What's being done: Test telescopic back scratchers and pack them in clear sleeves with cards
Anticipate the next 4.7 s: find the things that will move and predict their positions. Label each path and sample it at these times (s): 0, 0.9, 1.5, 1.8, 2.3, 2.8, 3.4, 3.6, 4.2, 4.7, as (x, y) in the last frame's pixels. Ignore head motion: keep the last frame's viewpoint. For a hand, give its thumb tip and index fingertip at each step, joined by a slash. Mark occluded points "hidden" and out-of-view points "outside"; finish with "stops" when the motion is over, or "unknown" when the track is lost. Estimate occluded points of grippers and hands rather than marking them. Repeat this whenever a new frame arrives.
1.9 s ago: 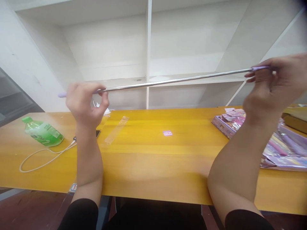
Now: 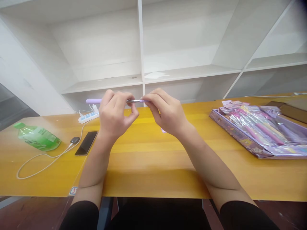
purple telescopic back scratcher: (128, 101) (127, 101) (147, 78) (158, 77) (156, 78) (160, 77) (160, 78) (156, 81) (150, 85) (143, 92)
left hand: (130, 104)/(136, 101) (129, 104)/(133, 103) (80, 93)/(75, 92) (75, 96)/(72, 94) (77, 98)/(76, 92) (81, 93)/(78, 92) (86, 98)/(82, 92) (105, 99)/(102, 94) (108, 100)/(104, 95) (123, 102)/(122, 99)
right hand: (148, 102)/(140, 103) (150, 98)/(144, 100) (236, 57)/(232, 62) (258, 59)/(258, 60) (245, 70)/(245, 62) (251, 71)/(251, 61) (249, 68)/(249, 61) (224, 67)/(223, 65) (211, 70)/(206, 71) (186, 81)/(178, 86)

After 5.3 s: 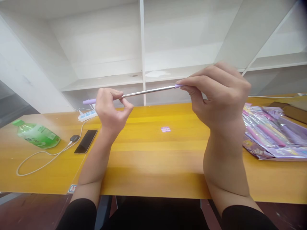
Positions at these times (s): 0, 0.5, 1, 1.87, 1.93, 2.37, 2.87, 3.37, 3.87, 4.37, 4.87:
purple telescopic back scratcher: (144, 93) (139, 103) (132, 103) (134, 102) (133, 102) (155, 98) (157, 96) (159, 95) (161, 108) (162, 107) (167, 87)
clear plastic sleeve: (113, 129) (113, 129) (113, 129) (113, 129) (113, 129) (113, 129) (115, 127) (123, 99) (99, 74) (120, 104) (120, 98)
left hand: (123, 102)/(122, 99) (137, 107)/(140, 104) (133, 105)/(135, 106) (134, 105)/(137, 105) (134, 105)/(137, 105) (116, 106)/(116, 106) (120, 127)/(118, 126) (125, 91)/(119, 92) (112, 85)/(107, 88) (142, 116)/(140, 96) (135, 108)/(132, 91)
right hand: (187, 82)/(179, 89) (161, 97)/(150, 103) (149, 102)/(146, 107) (148, 104)/(147, 107) (147, 105)/(146, 107) (166, 97)/(164, 99) unknown

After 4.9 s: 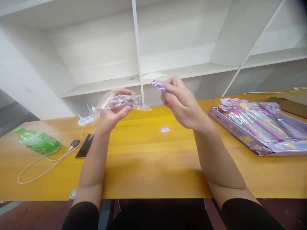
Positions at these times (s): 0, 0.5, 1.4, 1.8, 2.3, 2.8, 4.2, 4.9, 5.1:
purple telescopic back scratcher: (162, 89) (162, 100) (154, 102) (151, 103) (147, 101) (147, 99) (142, 100) (140, 100) (136, 99)
clear plastic sleeve: (115, 102) (122, 100) (127, 98) (124, 99) (112, 95) (115, 96) (116, 98) (116, 98) (98, 99)
left hand: (132, 110)/(129, 95) (134, 111)/(127, 92) (140, 106)/(135, 89) (142, 101)/(141, 95) (124, 92)/(125, 89) (117, 88)/(128, 90) (111, 88)/(123, 87) (133, 94)/(131, 94) (124, 91)/(124, 92)
right hand: (163, 93)/(149, 92) (159, 102)/(150, 97) (154, 104)/(152, 104) (148, 107)/(149, 106) (152, 105)/(158, 107) (153, 102)/(156, 104) (146, 103)/(153, 102) (145, 104)/(153, 102) (148, 105)/(156, 99)

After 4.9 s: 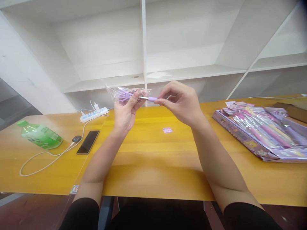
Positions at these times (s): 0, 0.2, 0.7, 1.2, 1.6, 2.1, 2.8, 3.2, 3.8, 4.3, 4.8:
purple telescopic back scratcher: (146, 98) (143, 97) (131, 92) (121, 99) (121, 97) (118, 94) (129, 95) (132, 100) (136, 101) (139, 100) (142, 102)
clear plastic sleeve: (126, 94) (107, 94) (101, 92) (117, 97) (116, 94) (114, 93) (119, 88) (122, 91) (126, 91) (131, 90) (137, 95)
left hand: (141, 92)/(137, 92) (131, 88)/(130, 90) (124, 85)/(124, 88) (142, 93)/(143, 95) (140, 91)/(142, 95) (137, 91)/(135, 92) (148, 101)/(148, 101) (157, 121)/(153, 112) (155, 124)/(149, 112) (151, 123)/(150, 117) (150, 122)/(150, 118)
right hand: (152, 102)/(160, 101) (155, 103)/(163, 98) (161, 95)/(162, 98) (151, 99)/(153, 105) (149, 101)/(154, 100) (160, 104)/(153, 98) (147, 109)/(152, 109) (144, 113)/(155, 110) (149, 116)/(152, 124) (153, 117)/(153, 127) (150, 120)/(152, 127)

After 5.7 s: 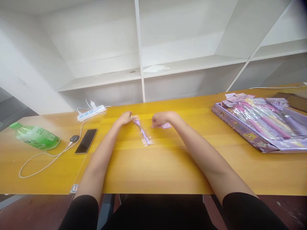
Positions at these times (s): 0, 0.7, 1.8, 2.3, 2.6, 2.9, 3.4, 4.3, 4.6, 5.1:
purple telescopic back scratcher: (142, 132) (142, 132) (146, 130) (146, 132) (147, 133) stops
small purple printed card: (166, 125) hidden (150, 109) (149, 111) (149, 112) (151, 110) (150, 109) (144, 99) (145, 101) (143, 95)
left hand: (135, 117)/(133, 114) (140, 113)/(138, 113) (142, 103)/(137, 109) (141, 101)/(137, 111) (139, 100)/(137, 110) (143, 112)/(140, 104) (137, 103)/(138, 101) (140, 101)/(139, 100) stops

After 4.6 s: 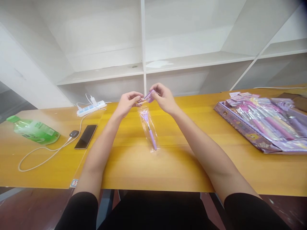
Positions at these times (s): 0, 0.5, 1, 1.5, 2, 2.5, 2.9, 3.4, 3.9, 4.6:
purple telescopic back scratcher: (150, 130) (150, 130) (151, 130) (151, 131) (151, 131) (151, 131) (150, 129) (151, 130) (150, 131) (152, 123)
clear plastic sleeve: (149, 127) (149, 126) (149, 127) (149, 126) (150, 126) (150, 126) (149, 125) (150, 127) (149, 127) (152, 120)
small purple printed card: (149, 96) (148, 89) (148, 92) (144, 99) (143, 102) (143, 105) (144, 104) (144, 105) (144, 104) (154, 101)
left hand: (143, 96)/(142, 97) (143, 96)/(142, 96) (143, 96)/(142, 96) (143, 96)/(143, 96) (145, 98)/(144, 97) (143, 96)/(142, 95) (144, 97)/(143, 96) (145, 97)/(145, 100) (146, 106)/(145, 102) (153, 120)/(153, 118)
right hand: (148, 92)/(149, 91) (149, 92)/(148, 85) (147, 95)/(153, 90) (149, 97)/(148, 97) (150, 98)/(143, 100) (147, 104)/(145, 104) (144, 107)/(144, 91) (143, 111)/(146, 112) (143, 107)/(144, 109) (154, 101)/(156, 104)

